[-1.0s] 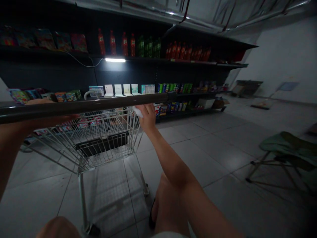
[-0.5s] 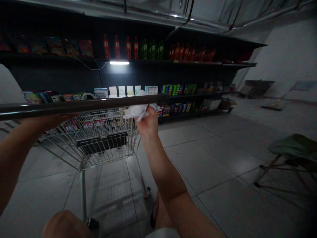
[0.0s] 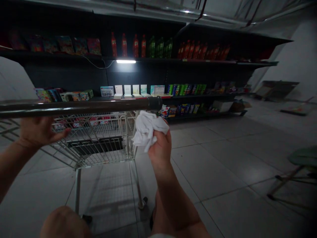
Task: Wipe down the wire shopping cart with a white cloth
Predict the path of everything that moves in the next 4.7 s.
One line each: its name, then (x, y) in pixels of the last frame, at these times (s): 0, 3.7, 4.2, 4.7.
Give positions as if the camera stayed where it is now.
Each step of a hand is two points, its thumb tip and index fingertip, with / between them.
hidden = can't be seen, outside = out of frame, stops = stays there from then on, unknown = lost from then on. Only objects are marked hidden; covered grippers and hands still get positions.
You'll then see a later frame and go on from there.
white cloth: (148, 129) (125, 107) (88, 102) (104, 115)
left hand: (72, 127)/(68, 117) (103, 113)/(101, 110) unknown
right hand: (155, 127)/(157, 120) (120, 106)/(118, 105) (98, 104)/(83, 96) (109, 116)/(97, 112)

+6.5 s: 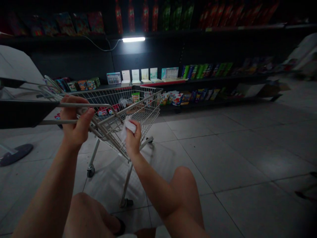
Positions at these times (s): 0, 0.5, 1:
white cloth: (128, 128) (132, 137) (122, 107)
right hand: (128, 128)/(128, 123) (134, 138)/(131, 134) (126, 110)/(118, 106)

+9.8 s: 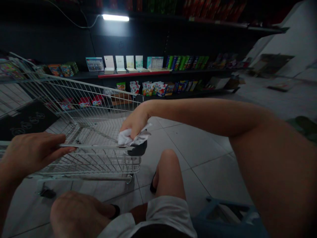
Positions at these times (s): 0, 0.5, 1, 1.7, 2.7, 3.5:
wire shopping cart: (72, 129) (72, 130) (73, 132) (71, 132) (79, 131) (73, 129)
white cloth: (132, 138) (131, 134) (138, 134) (119, 160) (137, 147) (127, 127)
right hand: (129, 143)/(127, 143) (133, 133)/(126, 135) (138, 143)/(135, 133) (122, 170)/(117, 169) (136, 149)/(133, 142) (131, 123)/(121, 124)

